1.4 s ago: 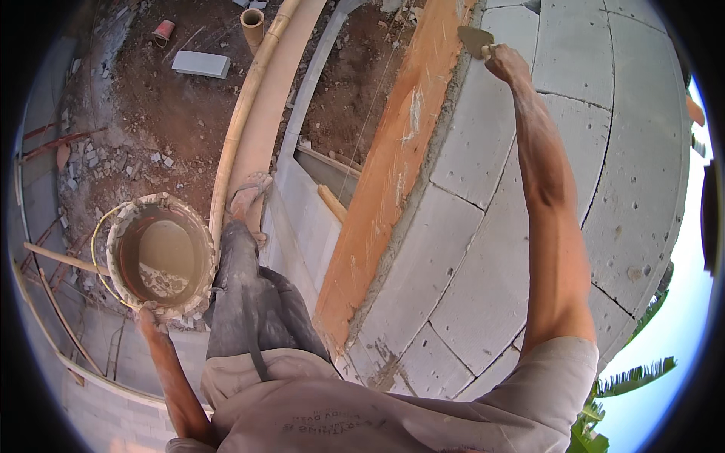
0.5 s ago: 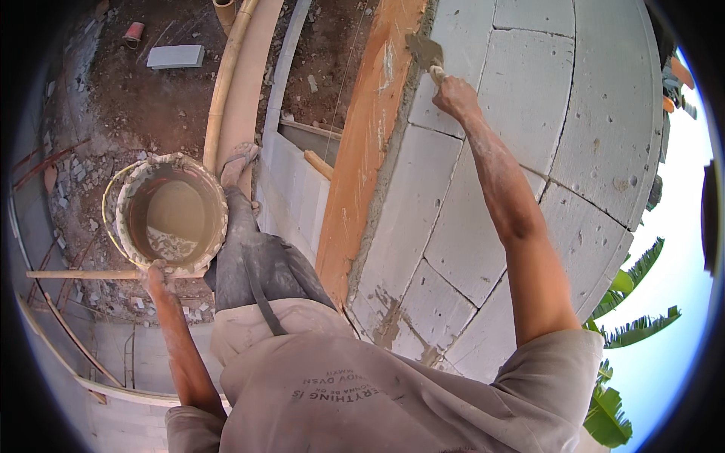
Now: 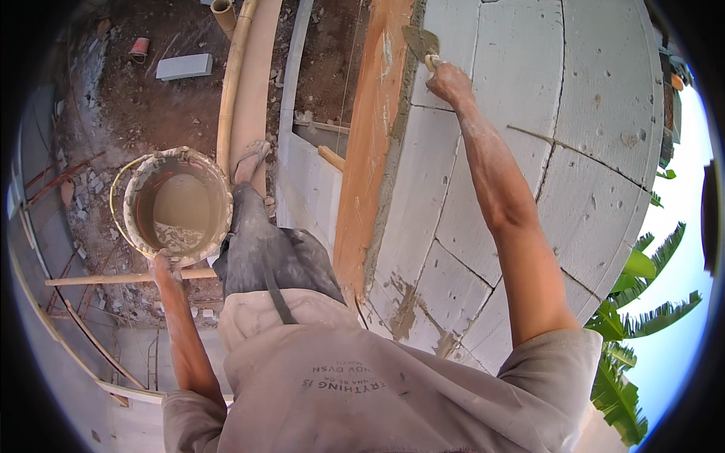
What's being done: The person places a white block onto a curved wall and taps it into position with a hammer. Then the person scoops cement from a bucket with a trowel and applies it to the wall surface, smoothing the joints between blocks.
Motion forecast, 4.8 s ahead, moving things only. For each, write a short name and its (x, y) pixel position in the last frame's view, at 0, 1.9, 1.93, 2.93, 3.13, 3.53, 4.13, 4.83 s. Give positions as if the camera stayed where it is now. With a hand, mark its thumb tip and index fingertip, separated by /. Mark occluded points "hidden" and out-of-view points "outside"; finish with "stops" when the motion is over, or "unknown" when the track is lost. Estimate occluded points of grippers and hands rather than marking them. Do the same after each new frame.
mortar-caked bucket with yellow handle: (178, 207) (175, 195) (177, 192) (162, 176) (162, 190) (155, 212) (108, 146) (114, 110)
wooden-handled trowel: (424, 46) (362, 301) (363, 305) (354, 330) (348, 313) (374, 234) (413, 5) outside
left hand: (168, 252)/(163, 243) (139, 232)/(146, 224) (139, 230)/(145, 223) (141, 221)/(144, 213) (152, 238)/(143, 227) (149, 258)/(146, 251) (115, 208)/(105, 201) (96, 162)/(98, 159)
right hand: (435, 84)/(436, 81) (366, 316)/(368, 310) (365, 325)/(366, 317) (348, 343)/(352, 336) (348, 331)/(356, 317) (372, 252)/(376, 247) (408, 29)/(413, 24) outside

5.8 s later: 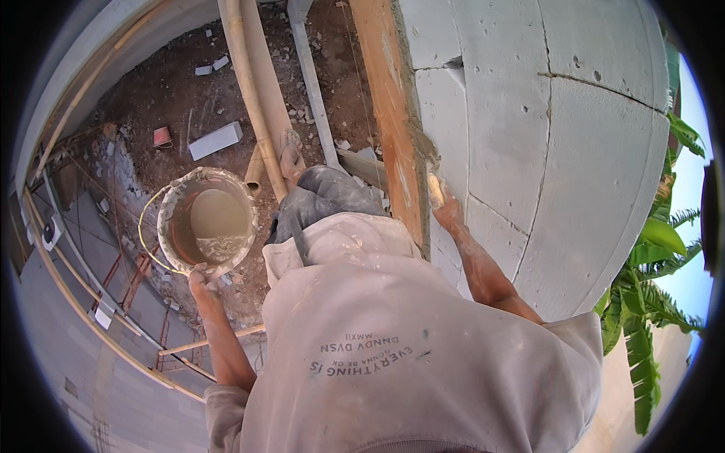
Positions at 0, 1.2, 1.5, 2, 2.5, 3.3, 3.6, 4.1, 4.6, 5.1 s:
mortar-caked bucket with yellow handle: (207, 222) (201, 197) (181, 172) (149, 77) (157, 56) (143, 109) (132, 84) (129, 30) (126, 24) (135, 21)
wooden-handled trowel: (429, 162) outside outside (410, 48) outside outside outside outside outside hidden
left hand: (204, 266)/(206, 262) (201, 235)/(205, 230) (182, 216)/(184, 212) (130, 119)/(134, 113) (132, 97)/(134, 93) (149, 145)/(149, 144) (137, 114)/(136, 114) (113, 61)/(116, 63) (103, 57)/(104, 57) (113, 49)/(117, 50)
right hand: (433, 192)/(442, 175) outside outside (424, 74)/(428, 66) outside outside outside outside outside unknown

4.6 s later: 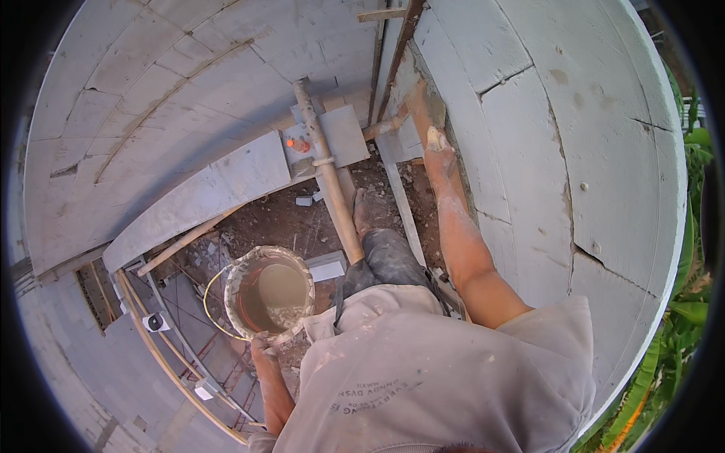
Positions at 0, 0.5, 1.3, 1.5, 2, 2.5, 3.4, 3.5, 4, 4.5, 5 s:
mortar-caked bucket with yellow handle: (268, 294) (276, 292) (255, 270) (253, 268) (265, 287) (233, 256) (248, 171) (251, 174) (263, 192) (255, 193) (253, 201)
wooden-handled trowel: (435, 118) (432, 58) (434, 160) (398, 142) (445, 143) (284, 145) (252, 153) (266, 159) (248, 169) (284, 177) (299, 158)
left hand: (266, 334)/(265, 330) (273, 328)/(275, 324) (255, 305)/(257, 299) (253, 302)/(257, 296) (272, 315)/(274, 313) (235, 292)/(232, 286) (237, 198)/(233, 202) (240, 199)/(238, 200) (253, 215)/(249, 215) (256, 220)/(252, 219) (266, 233)/(258, 229)
right hand: (433, 138)/(440, 134) (429, 90)/(439, 88) (431, 200)/(440, 198) (421, 186)/(431, 175) (438, 184)/(447, 184) (334, 154)/(340, 136) (278, 151)/(282, 142) (296, 154)/(299, 144) (269, 168)/(268, 158) (287, 167)/(276, 159) (314, 151)/(316, 148)

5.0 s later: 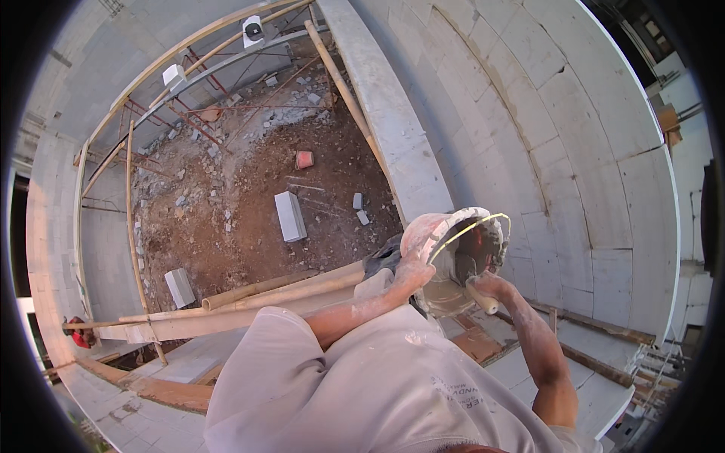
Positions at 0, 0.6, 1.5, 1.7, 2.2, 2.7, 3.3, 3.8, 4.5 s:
mortar-caked bucket with yellow handle: (455, 258) (451, 267) (492, 233) (493, 213) (485, 122) (458, 68) (430, 21) outside outside
wooden-handled trowel: (467, 279) (477, 251) (483, 254) (487, 241) (492, 156) (463, 75) (435, 36) outside outside
left hand: (430, 269)/(423, 249) (419, 279)/(418, 265) (474, 231)/(467, 221) (475, 211)/(468, 204) (474, 122)/(463, 119) (439, 73)/(433, 72) (413, 22)/(406, 19) outside outside
right hand: (473, 295)/(473, 293) (484, 282)/(485, 280) (479, 260)/(480, 250) (496, 248)/(496, 236) (496, 157)/(494, 165) (476, 77)/(472, 86) (446, 48)/(444, 53) (424, 4)/(422, 7) outside

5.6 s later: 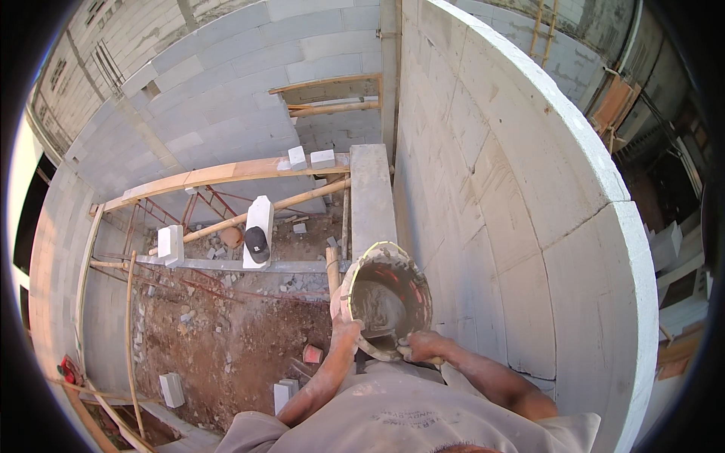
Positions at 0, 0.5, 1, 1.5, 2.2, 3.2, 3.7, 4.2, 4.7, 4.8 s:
mortar-caked bucket with yellow handle: (383, 301) (376, 308) (360, 317) (354, 333) (372, 350) (369, 338) (299, 344) (260, 381) (280, 338) (280, 336)
wooden-handled trowel: (385, 339) (391, 320) (423, 309) (380, 352) (415, 362) (427, 339) (515, 154) (474, 154) (515, 126) (530, 132)
left hand: (361, 325)/(354, 315) (355, 323)/(347, 307) (348, 342)/(335, 327) (338, 371)/(327, 347) (324, 396)/(316, 371) (315, 379)/(317, 362) (262, 381)/(267, 373) (244, 400)/(250, 396) (245, 371)/(252, 370) (244, 367)/(251, 367)
right hand: (407, 356)/(406, 347) (438, 337)/(439, 323) (440, 317)/(447, 306) (418, 361)/(417, 346) (453, 404)/(456, 371) (433, 396)/(449, 367) (482, 205)/(506, 202) (445, 194)/(461, 191) (492, 168)/(505, 176) (500, 176)/(513, 182)

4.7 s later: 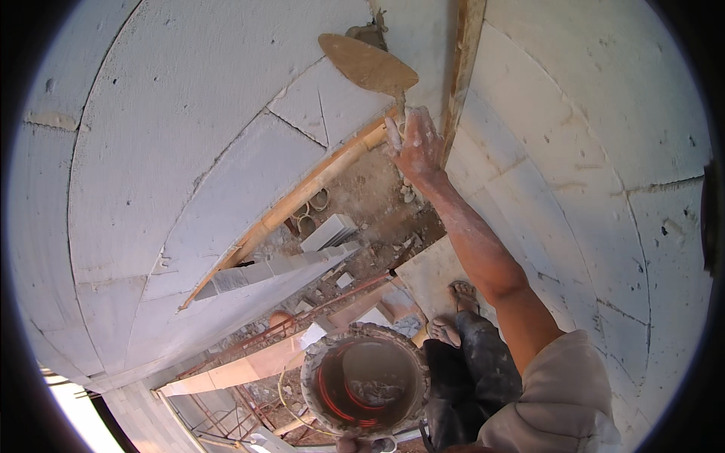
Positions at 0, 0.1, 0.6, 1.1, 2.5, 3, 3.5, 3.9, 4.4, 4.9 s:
mortar-caked bucket with yellow handle: (364, 381) (362, 379) (369, 371) (383, 290) (393, 256) (396, 268) (393, 264) (398, 260) (392, 260) (385, 283)
wooden-handled trowel: (376, 70) (394, 60) (430, 73) (432, 78) (419, 196) (435, 84) (414, 62) outside (370, 17) (401, 247)
left hand: (355, 425)/(361, 421) (352, 423)/(358, 419) (352, 409)/(361, 407) (376, 334)/(369, 325) (388, 290)/(377, 278) (386, 295)/(378, 285) (385, 292)/(374, 280) (388, 285)/(379, 275) (383, 281)/(377, 277) (369, 303)/(360, 297)
right hand: (392, 120)/(408, 115) (405, 118)/(421, 113) (420, 130)/(435, 119) (435, 123)/(444, 113) (442, 233)/(444, 221) (437, 118)/(436, 120) (413, 112)/(420, 102) (401, 56)/(409, 47) (395, 65)/(402, 58) (444, 240)/(435, 226)

